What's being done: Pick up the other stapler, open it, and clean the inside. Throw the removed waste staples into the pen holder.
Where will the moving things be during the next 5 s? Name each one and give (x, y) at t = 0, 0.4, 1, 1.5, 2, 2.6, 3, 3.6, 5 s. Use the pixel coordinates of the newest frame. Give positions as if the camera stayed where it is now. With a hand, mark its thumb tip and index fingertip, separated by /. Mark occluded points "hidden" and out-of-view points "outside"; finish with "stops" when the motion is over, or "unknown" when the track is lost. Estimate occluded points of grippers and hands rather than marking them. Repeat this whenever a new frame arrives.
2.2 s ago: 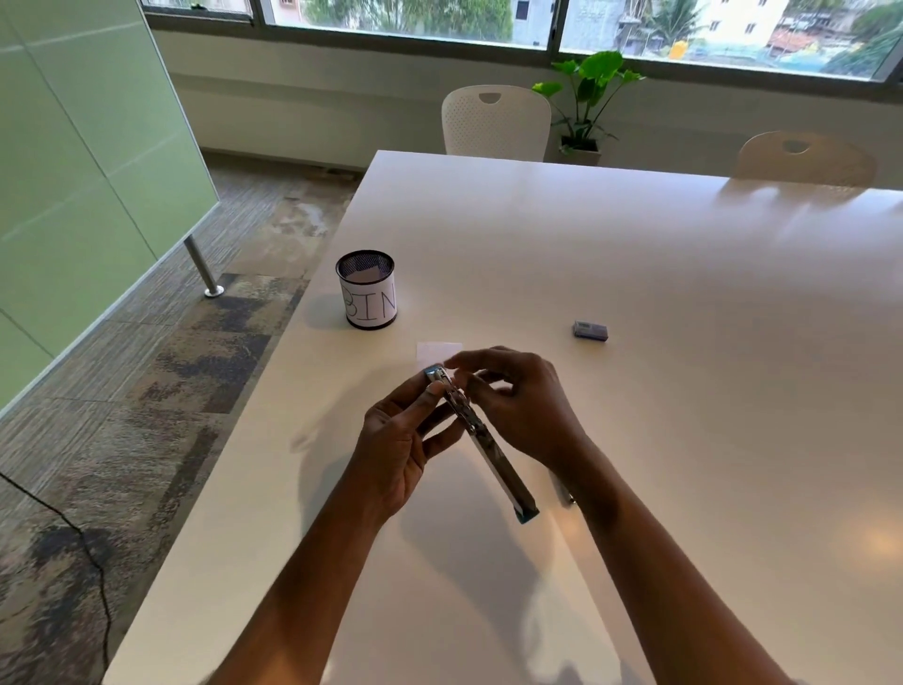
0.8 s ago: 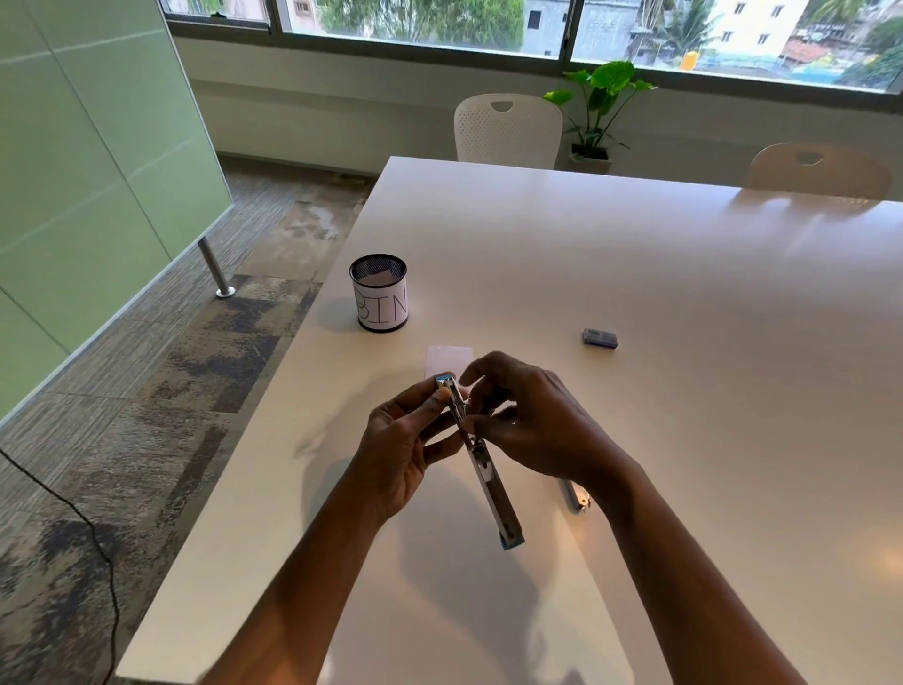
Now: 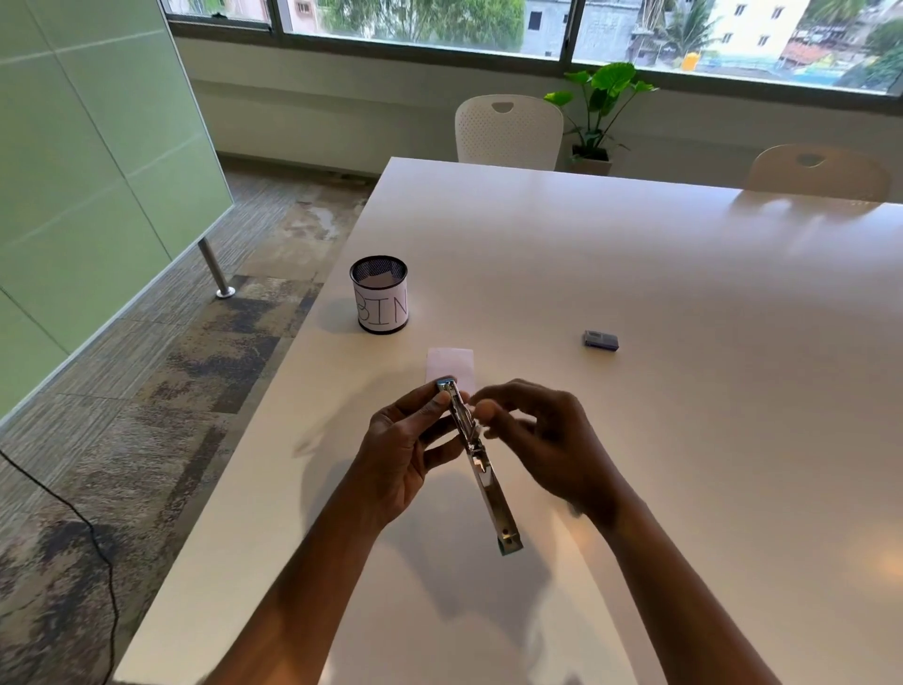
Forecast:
metal stapler with blue tips: (477, 455) (479, 459) (481, 461) (482, 470) (484, 466) (485, 472) (484, 465) (470, 442) (461, 452)
left hand: (445, 401)/(456, 383) (447, 404)/(461, 386) (447, 406)/(460, 389) (451, 415)/(464, 398) (454, 410)/(466, 392) (455, 417)/(468, 399) (461, 398)/(472, 381) (480, 396)/(478, 380) (458, 443)/(448, 403)
right hand: (480, 407)/(470, 396) (467, 401)/(450, 386) (473, 424)/(454, 401) (474, 426)/(465, 423) (476, 426)/(464, 417) (479, 426)/(471, 427) (485, 388)/(476, 384) (507, 365)/(503, 357) (506, 374)/(500, 375)

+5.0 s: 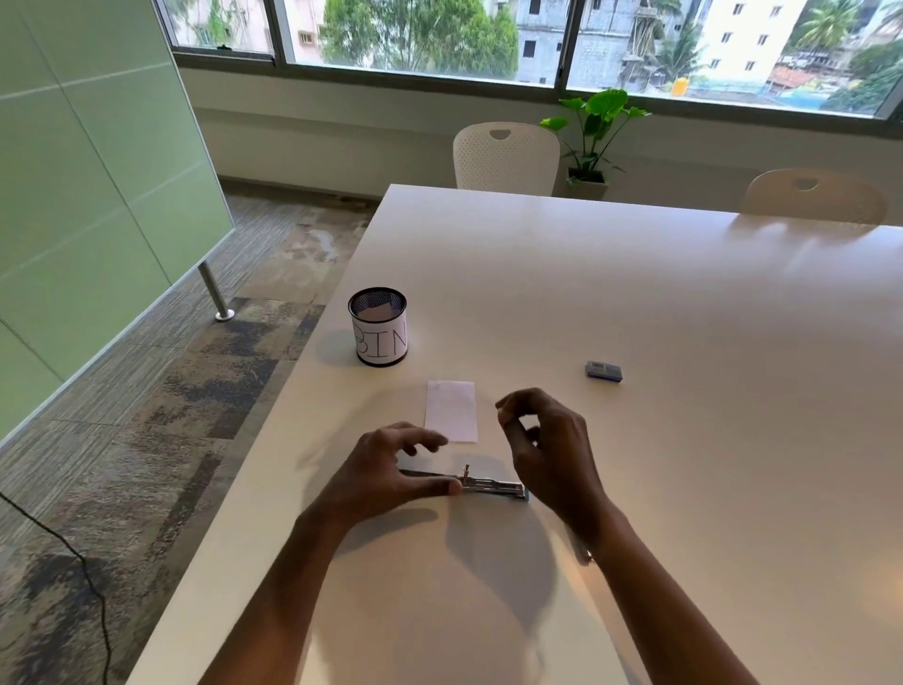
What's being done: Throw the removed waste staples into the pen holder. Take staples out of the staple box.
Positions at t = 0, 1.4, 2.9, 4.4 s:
metal stapler with blue tips: (463, 484) (482, 504) stops
left hand: (460, 487)/(449, 442) (412, 387)/(398, 377) (600, 366)/(585, 367) (595, 372)/(583, 368)
right hand: (509, 413)/(502, 416) (416, 297)/(406, 294) (614, 388)/(614, 368) (631, 375)/(628, 380)

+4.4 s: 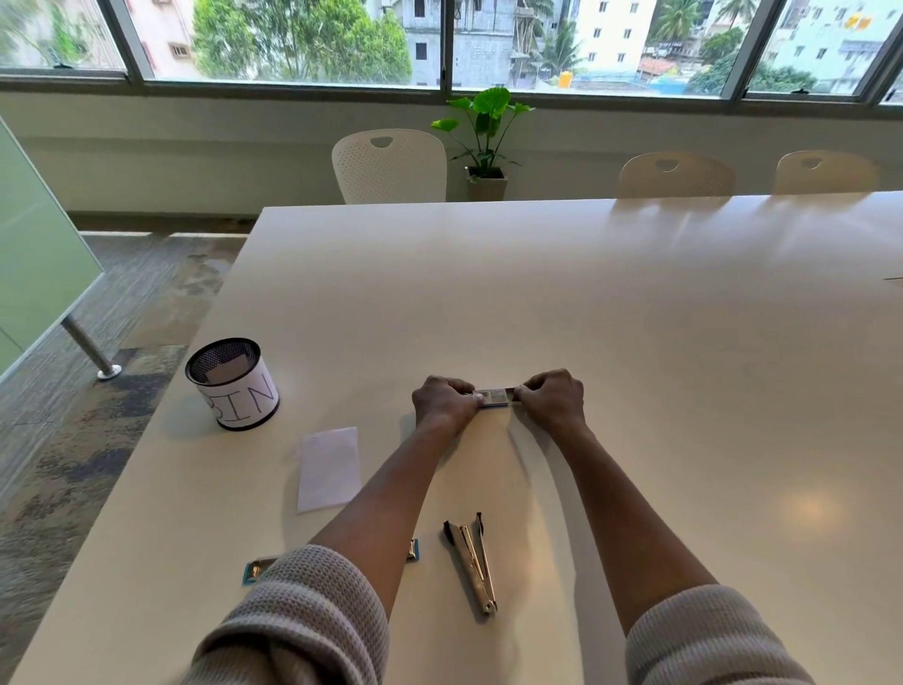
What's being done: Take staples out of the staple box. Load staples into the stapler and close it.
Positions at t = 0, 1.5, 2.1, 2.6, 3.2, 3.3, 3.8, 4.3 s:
metal stapler with blue tips: (411, 551) (411, 551) (411, 551) (411, 551) (411, 551) (411, 551) (411, 551) (374, 522)
short strip of staples: hidden (514, 419) (514, 419) (514, 419) hidden hidden hidden (376, 516)
left hand: (481, 393)/(472, 389) (480, 390)/(468, 386) (482, 395)/(471, 387) (482, 396)/(470, 388) (473, 387)/(461, 397) (460, 384)/(454, 393) (346, 431)/(343, 425) (355, 586)/(354, 528)
right hand: (520, 387)/(520, 392) (542, 394)/(541, 385) (517, 392)/(520, 386) (516, 395)/(511, 388) (515, 425)/(512, 420) (515, 424)/(512, 421) (421, 431)/(420, 427) (373, 527)/(374, 519)

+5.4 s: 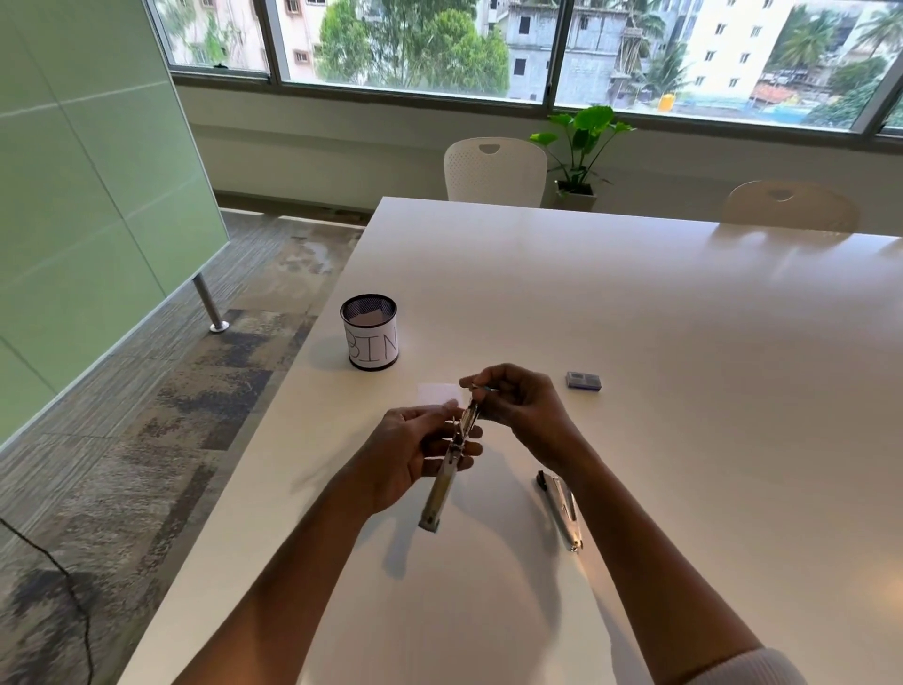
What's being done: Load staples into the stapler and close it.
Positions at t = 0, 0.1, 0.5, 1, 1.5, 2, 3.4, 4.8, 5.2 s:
metal stapler with blue tips: (451, 459) (452, 458) (458, 457) (458, 460) (461, 463) (460, 466) (463, 469) (459, 447) (474, 426)
short strip of staples: hidden hidden (487, 400) (468, 408) hidden hidden hidden hidden hidden
left hand: (451, 405)/(470, 420) (456, 420)/(470, 417) (459, 427)/(462, 407) (453, 429)/(465, 415) (456, 431)/(469, 421) (453, 435)/(466, 428) (452, 438)/(465, 427) (443, 421)/(454, 407) (461, 440)/(473, 422)
right hand: (480, 397)/(475, 388) (477, 395)/(475, 387) (489, 398)/(488, 392) (473, 420)/(466, 404) (476, 430)/(465, 412) (474, 434)/(465, 420) (468, 447)/(468, 431) (463, 475)/(459, 439) (479, 414)/(474, 390)

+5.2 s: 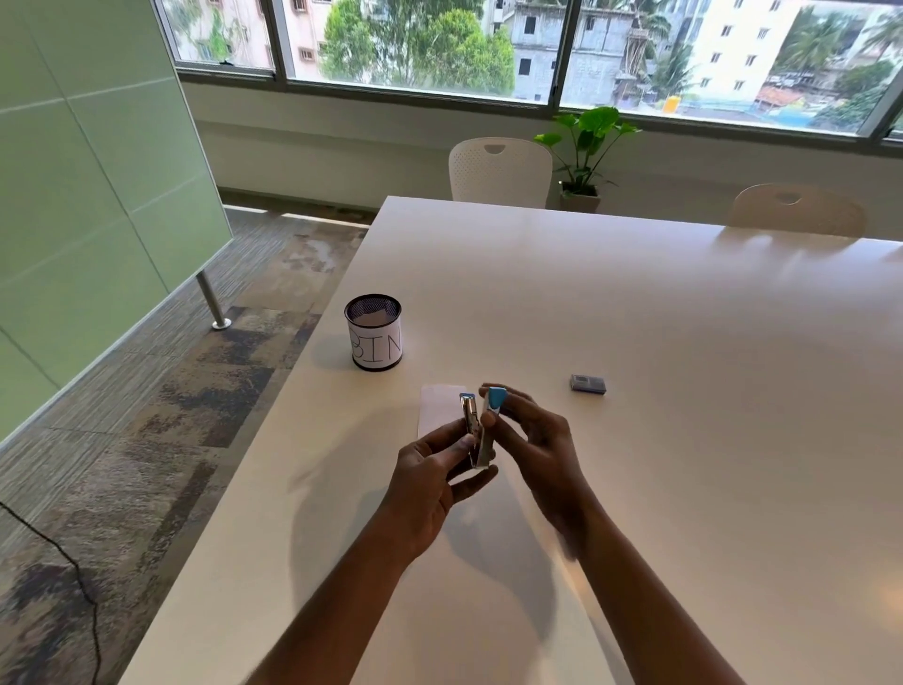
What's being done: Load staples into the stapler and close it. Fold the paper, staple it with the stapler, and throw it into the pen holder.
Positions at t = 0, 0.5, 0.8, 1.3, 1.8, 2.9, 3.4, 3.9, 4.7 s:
metal stapler with blue tips: (480, 429) (478, 432) (480, 435) (481, 440) (474, 467) (453, 495) stops
small white paper: (440, 410) (440, 410) (440, 410) (440, 410) (440, 410) (440, 410) (445, 410) (453, 399) (470, 399)
left hand: (466, 443)/(478, 425) (486, 448)/(489, 426) (488, 454)/(490, 431) (487, 457)/(491, 435) (485, 472)/(469, 432) (444, 447)/(421, 399) (423, 409)/(420, 404) (446, 408)/(427, 395) (446, 387)/(441, 371)
right hand: (485, 417)/(480, 393) (487, 396)/(462, 405) (488, 391)/(463, 411) (483, 396)/(465, 411) (452, 422)/(478, 432) (456, 412)/(482, 411) (455, 414)/(477, 397) (456, 414)/(475, 379) (487, 404)/(501, 372)

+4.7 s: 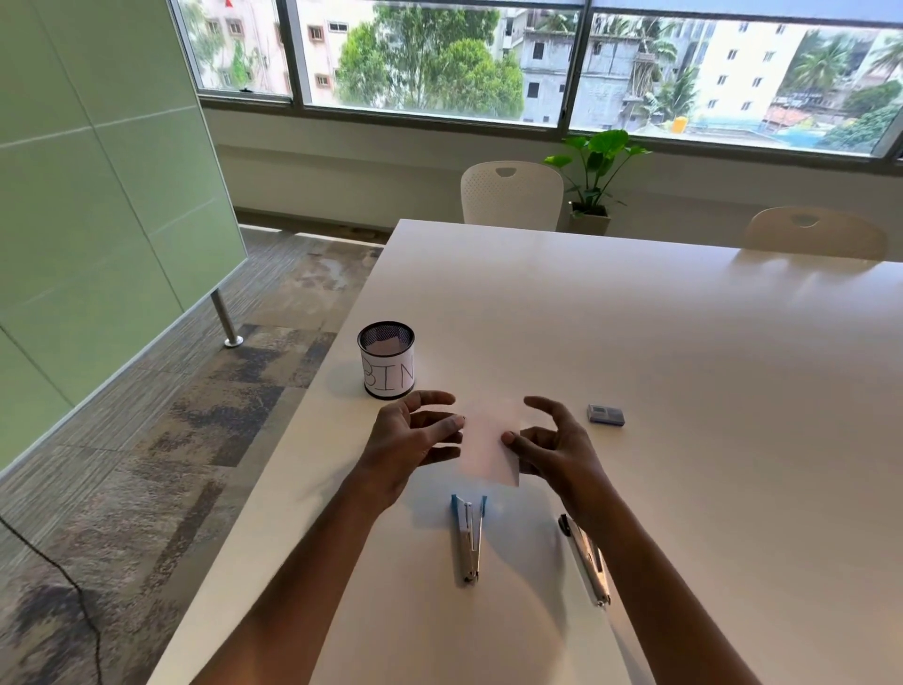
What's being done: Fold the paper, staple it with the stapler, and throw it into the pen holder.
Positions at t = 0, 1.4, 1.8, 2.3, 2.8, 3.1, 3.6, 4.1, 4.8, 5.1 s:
left hand: (461, 421)/(456, 404) (470, 430)/(466, 400) (472, 431)/(475, 411) (470, 434)/(472, 419) (472, 434)/(473, 421) (473, 434)/(474, 423) (476, 440)/(479, 423) (482, 463)/(480, 422) (477, 459)/(462, 403) (484, 469)/(458, 417)
right hand: (503, 439)/(517, 404) (499, 442)/(492, 437) (501, 434)/(498, 444) (497, 436)/(501, 404) (498, 435)/(492, 421) (496, 437)/(491, 428) (499, 436)/(494, 426) (500, 435)/(497, 426) (480, 467)/(493, 443) (482, 465)/(498, 442)

